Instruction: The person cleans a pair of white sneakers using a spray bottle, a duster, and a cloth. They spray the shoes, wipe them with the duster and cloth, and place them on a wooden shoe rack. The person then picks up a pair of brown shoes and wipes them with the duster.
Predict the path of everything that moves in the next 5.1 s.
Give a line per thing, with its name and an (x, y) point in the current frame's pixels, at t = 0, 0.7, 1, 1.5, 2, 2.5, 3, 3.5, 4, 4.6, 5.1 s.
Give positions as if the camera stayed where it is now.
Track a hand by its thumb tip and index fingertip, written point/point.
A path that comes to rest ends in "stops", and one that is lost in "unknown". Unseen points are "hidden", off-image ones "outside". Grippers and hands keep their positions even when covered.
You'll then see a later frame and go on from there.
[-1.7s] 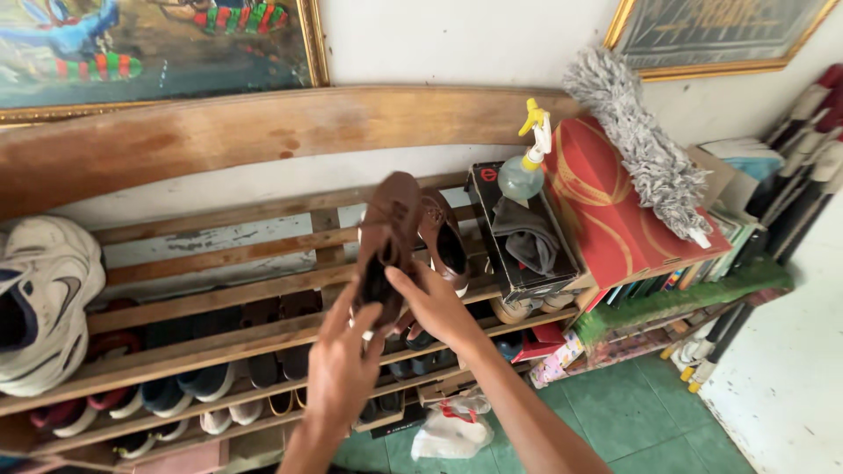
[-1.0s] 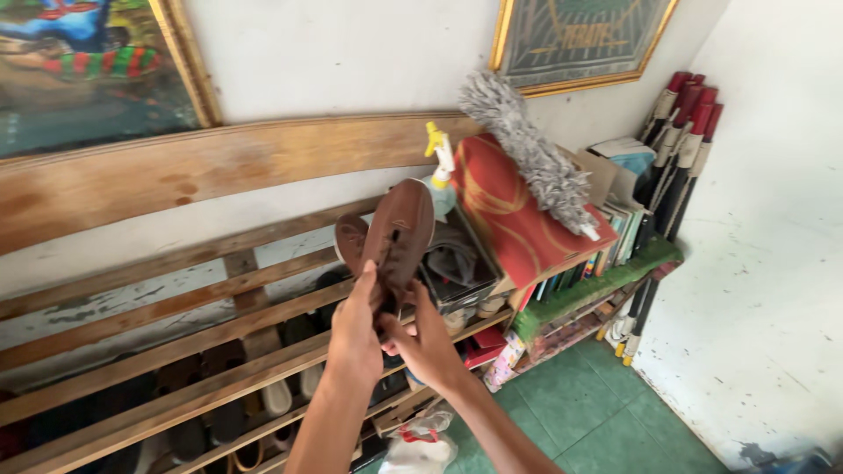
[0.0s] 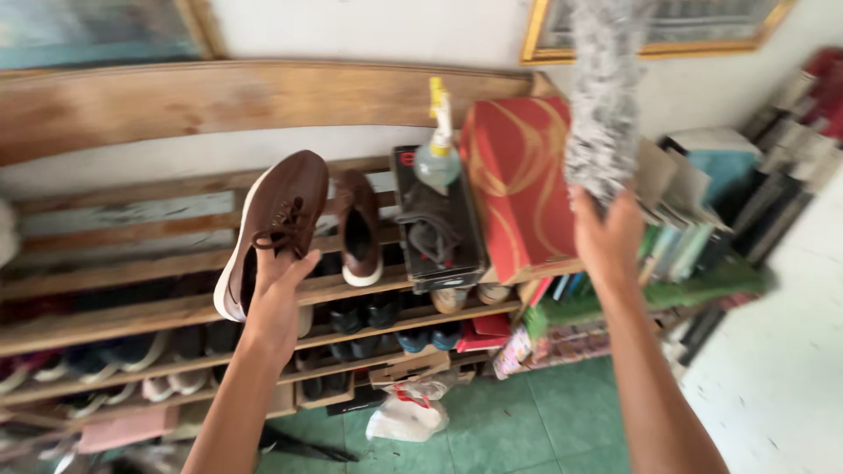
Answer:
brown leather shoe with white sole: (274, 226) outside outside outside outside outside outside outside outside outside outside
fluffy gray duster: (605, 99) (125, 414) outside outside outside (194, 436) (230, 440) (196, 465) outside (228, 429) outside
left hand: (315, 258)/(272, 215) outside outside outside outside outside outside outside outside outside outside
right hand: (580, 188)/(595, 183) (264, 467)/(280, 441) outside outside outside outside outside outside outside outside outside

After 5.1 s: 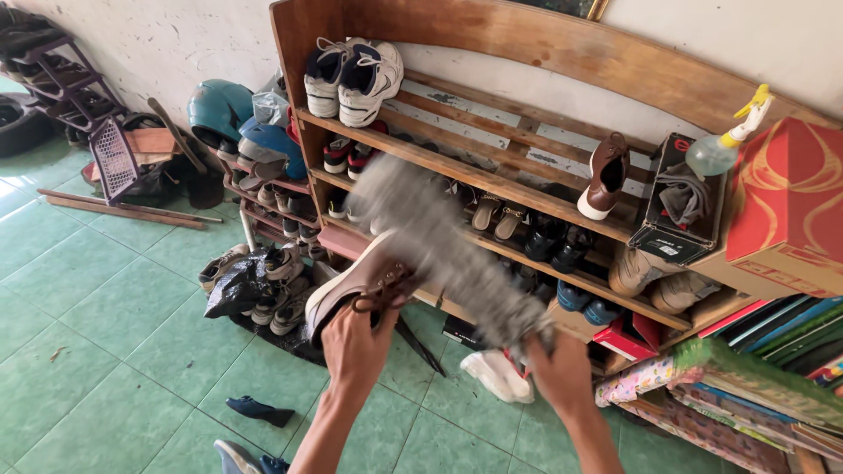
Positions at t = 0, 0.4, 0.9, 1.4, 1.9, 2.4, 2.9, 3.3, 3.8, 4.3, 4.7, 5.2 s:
brown leather shoe with white sole: (362, 286) (368, 279) (378, 302) (368, 311) (396, 276) (388, 332) (409, 320) (414, 369) (399, 368) (354, 320) (294, 327) (308, 287)
fluffy gray duster: (448, 253) (467, 229) (435, 247) (403, 275) (385, 313) (427, 277) (479, 262) (402, 322) (408, 305) (471, 262) (402, 314) (403, 291)
left hand: (395, 307)/(382, 304) (378, 324)/(373, 314) (358, 343)/(366, 334) (343, 346)/(357, 331) (362, 329)/(348, 321) (333, 300)/(377, 292) (330, 293)/(399, 298) (335, 309)/(402, 306) (372, 318)/(393, 304) (363, 363)/(363, 352) (342, 364)/(346, 351) (376, 349)/(372, 336)
right hand: (530, 335)/(535, 336) (523, 330)/(522, 329) (486, 311)/(492, 315) (478, 338)/(490, 347) (474, 365)/(485, 370) (481, 369)/(485, 378) (510, 377)/(507, 376) (498, 386)/(501, 378) (505, 379)/(515, 380) (491, 381)/(499, 362) (483, 389)/(487, 381) (488, 366)/(499, 361)

